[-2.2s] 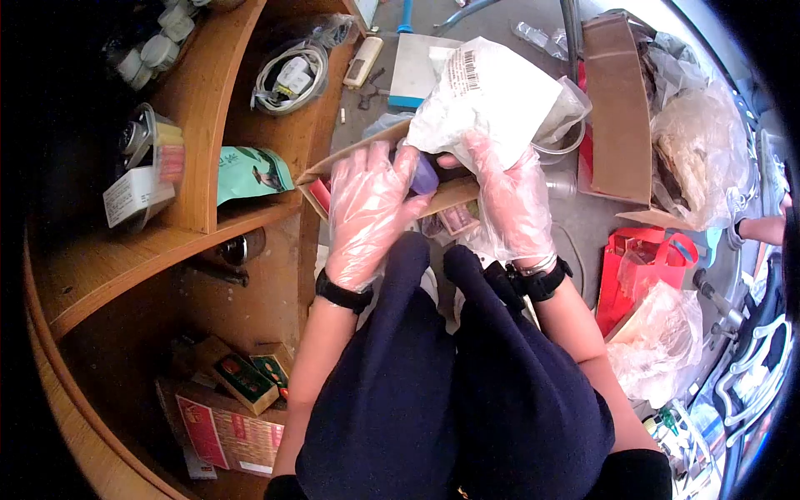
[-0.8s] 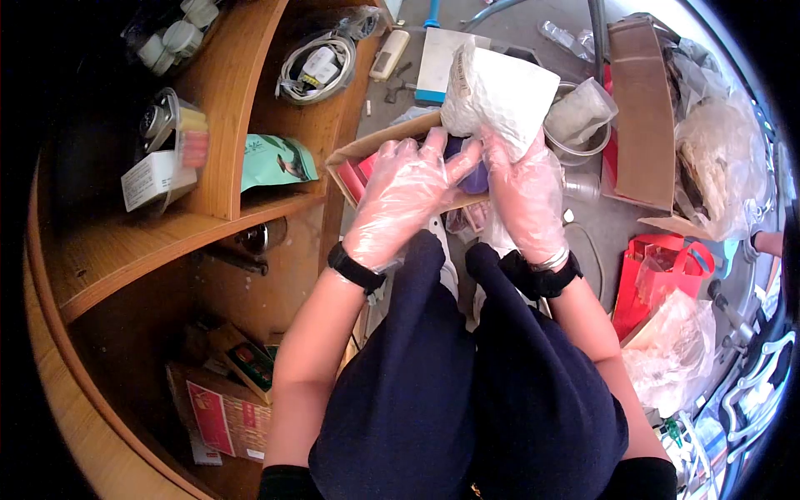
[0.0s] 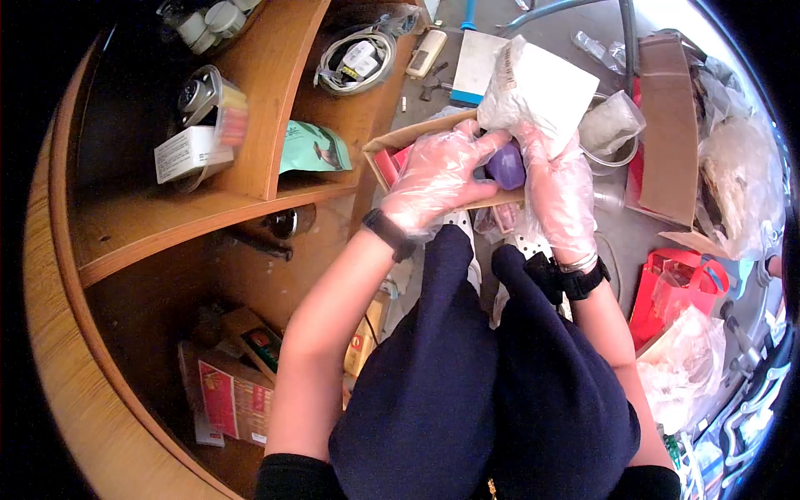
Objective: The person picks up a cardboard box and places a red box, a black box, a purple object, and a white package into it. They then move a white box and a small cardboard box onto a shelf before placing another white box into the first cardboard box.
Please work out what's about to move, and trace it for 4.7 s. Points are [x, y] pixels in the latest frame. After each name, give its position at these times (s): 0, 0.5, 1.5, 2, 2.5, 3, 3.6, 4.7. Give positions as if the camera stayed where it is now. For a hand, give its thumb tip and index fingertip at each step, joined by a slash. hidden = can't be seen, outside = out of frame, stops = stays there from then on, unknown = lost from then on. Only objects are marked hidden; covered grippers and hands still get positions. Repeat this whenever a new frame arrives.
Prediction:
white soft package: [535, 94] [548, 89] [537, 92] [517, 101] [457, 146] [502, 142] [516, 169] [490, 165]
purple case: [505, 165] [464, 181] [292, 274] stops
left hand: [492, 183]/[502, 133] [465, 219]/[464, 152] [291, 291]/[295, 282] [317, 292]/[313, 286] [451, 183]/[425, 138] [466, 187]/[459, 170] [483, 216]/[489, 217] [473, 138]/[449, 110]
right hand: [525, 126]/[548, 107] [534, 117]/[551, 105] [525, 116]/[541, 105] [505, 142]/[524, 115] [471, 188]/[469, 124] [511, 163]/[482, 138] [519, 111]/[508, 109] [502, 145]/[474, 115]

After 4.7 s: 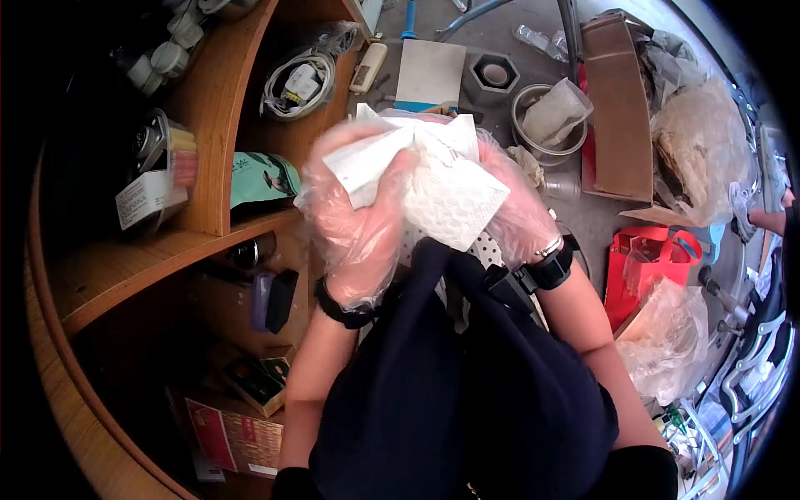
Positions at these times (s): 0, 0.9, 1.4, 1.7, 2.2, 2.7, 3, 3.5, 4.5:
white soft package: [422, 175] [391, 173] [388, 171] [379, 164] [418, 192] [410, 182] [441, 201] [373, 146] [394, 170]
left hand: [401, 152]/[376, 128] [374, 156]/[381, 132] [410, 174]/[400, 146] [391, 172]/[368, 137] [414, 208]/[392, 161] [399, 169]/[383, 125] [457, 228]/[438, 167] [350, 171]/[348, 124] [353, 182]/[377, 147]
right hand: [431, 154]/[404, 127] [417, 212]/[412, 141] [443, 195]/[444, 155] [437, 186]/[454, 161] [458, 223]/[448, 208] [444, 141]/[460, 130] [478, 146]/[506, 136] [595, 107]/[595, 92] [566, 100]/[570, 92]

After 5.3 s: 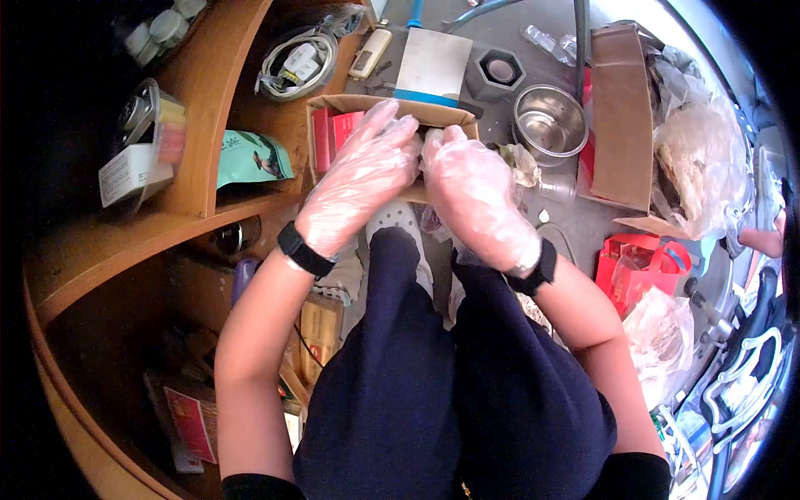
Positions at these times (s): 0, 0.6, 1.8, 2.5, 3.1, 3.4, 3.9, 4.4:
small open cardboard box: [392, 147] [392, 147] [388, 148] [391, 169] [406, 184] [426, 194] [431, 199] [421, 200]
white soft package: [395, 142] [394, 134] [378, 152] [387, 169] [423, 197] [425, 211] [427, 216] [427, 209]
translucent plastic packet: [428, 144] [428, 135] [409, 145] [412, 165] [417, 181] [420, 198] [425, 199] [419, 182]
left hand: [393, 168]/[410, 150] [349, 140]/[323, 115] [304, 148]/[308, 132] [322, 145]/[324, 133] [390, 163]/[369, 172] [393, 156]/[385, 153] [403, 159]/[387, 151] [402, 136]/[399, 118]
right hand: [440, 161]/[442, 155] [430, 141]/[441, 125] [400, 159]/[424, 133] [433, 155]/[431, 144] [402, 142]/[423, 130] [409, 169]/[432, 165] [412, 172]/[422, 153] [470, 144]/[461, 129]

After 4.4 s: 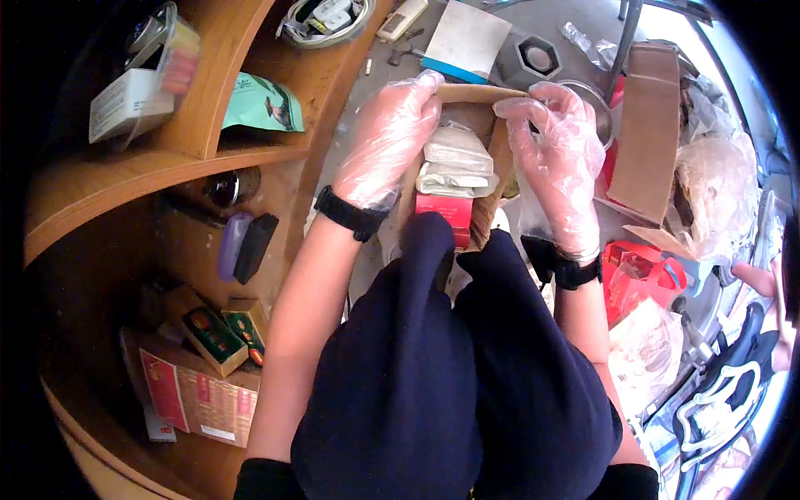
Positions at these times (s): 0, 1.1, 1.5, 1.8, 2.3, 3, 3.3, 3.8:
small open cardboard box: [462, 169] [479, 171] [472, 171] [469, 172] [468, 170] [478, 167] [484, 167] [475, 168]
white soft package: [455, 181] [458, 183] [459, 184] [457, 182] [459, 187] [465, 192] [467, 193] [472, 197]
black case: [255, 247] [255, 247] [255, 247] [259, 244] [439, 136] [506, 129] [508, 121] [499, 125]
left hand: [439, 101]/[437, 82] [510, 144]/[486, 145] [275, 222]/[250, 207] [261, 261]/[240, 251] [423, 161]/[408, 109] [490, 133]/[470, 96] [508, 122]/[479, 95] [515, 133]/[479, 121]
right hand: [511, 122]/[505, 105] [507, 134]/[506, 103] [475, 140]/[505, 100] [474, 140]/[503, 101] [478, 143]/[508, 105] [480, 147]/[510, 108] [481, 141]/[512, 98] [477, 151]/[516, 99]

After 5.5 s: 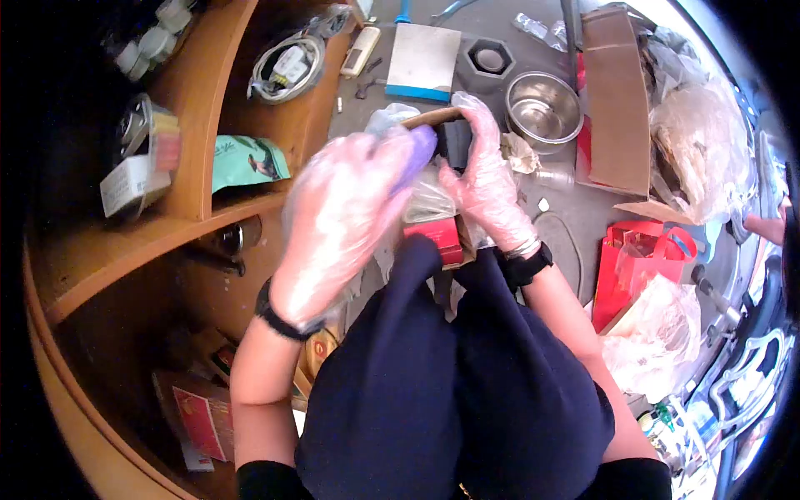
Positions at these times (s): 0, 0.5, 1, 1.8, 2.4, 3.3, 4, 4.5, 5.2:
small open cardboard box: [438, 187] [436, 184] [429, 188] [409, 109] [416, 162] [401, 153] [408, 149] [405, 153] [406, 169]
white soft package: [429, 210] [436, 207] [429, 206] [411, 121] [403, 164] [390, 153] [396, 150] [393, 154] [397, 168]
purple case: [406, 156] [420, 150] [416, 150] [380, 51] [450, 118] [450, 125] [458, 121] [452, 129] [456, 145]
black case: [455, 144] [458, 141] [456, 147] [429, 47] [473, 152] [458, 164] [458, 160] [462, 166] [466, 180]
translucent plastic packet: [429, 191] [431, 182] [426, 183] [403, 87] [430, 150] [417, 146] [423, 145] [420, 148] [425, 165]
left hand: [396, 190]/[403, 138] [399, 151]/[358, 110] [374, 162]/[376, 142] [363, 106]/[411, 112] [386, 125]/[414, 119] [362, 194]/[328, 124] [367, 201]/[335, 125] [332, 159]/[321, 138] [297, 170]/[243, 164]
right hand: [444, 158]/[464, 101] [445, 160]/[486, 94] [489, 164]/[486, 123] [461, 107]/[450, 90] [495, 134]/[483, 126] [473, 116]/[462, 80] [480, 108]/[462, 86] [471, 113]/[462, 104] [482, 149]/[476, 131]

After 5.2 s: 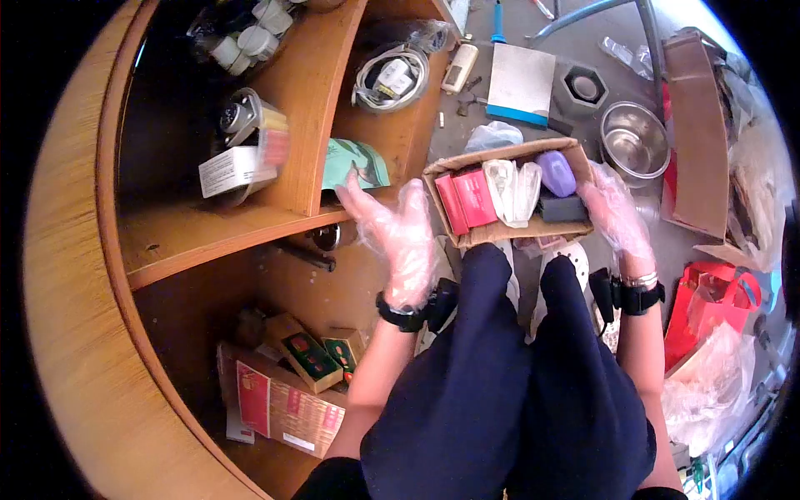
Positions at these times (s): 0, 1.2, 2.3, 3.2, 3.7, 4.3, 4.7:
small open cardboard box: [510, 192] [524, 199] [525, 169] [548, 167] [554, 156] [565, 147] [549, 124]
white soft package: [501, 191] [518, 196] [520, 168] [542, 162] [546, 153] [559, 138] [550, 117]
purple case: [556, 174] [577, 167] [585, 155] [597, 167] [601, 163] [612, 162] [629, 141]
black case: [562, 209] [588, 206] [588, 198] [589, 202] [589, 195] [595, 192] [609, 185]
translucent plastic packet: [528, 191] [551, 197] [552, 168] [569, 166] [572, 159] [585, 152] [588, 130]
green pouch: [354, 165] [342, 299] [275, 327] stops
clear plastic tub with white box and plugs: [245, 146] [245, 146] [245, 146] [256, 125] [292, 113] [406, 147] [380, 152]
left hand: [407, 182]/[354, 169] [345, 337]/[338, 311] [299, 181]/[246, 165] [293, 151]/[277, 145] [318, 163]/[314, 156] [420, 192]/[425, 183] [407, 184]/[402, 179]
right hand: [580, 180]/[575, 161] [602, 168]/[589, 158] [610, 171]/[601, 162] [614, 187]/[608, 187] [610, 185]/[603, 180] [620, 186]/[610, 190] [637, 168]/[621, 177]

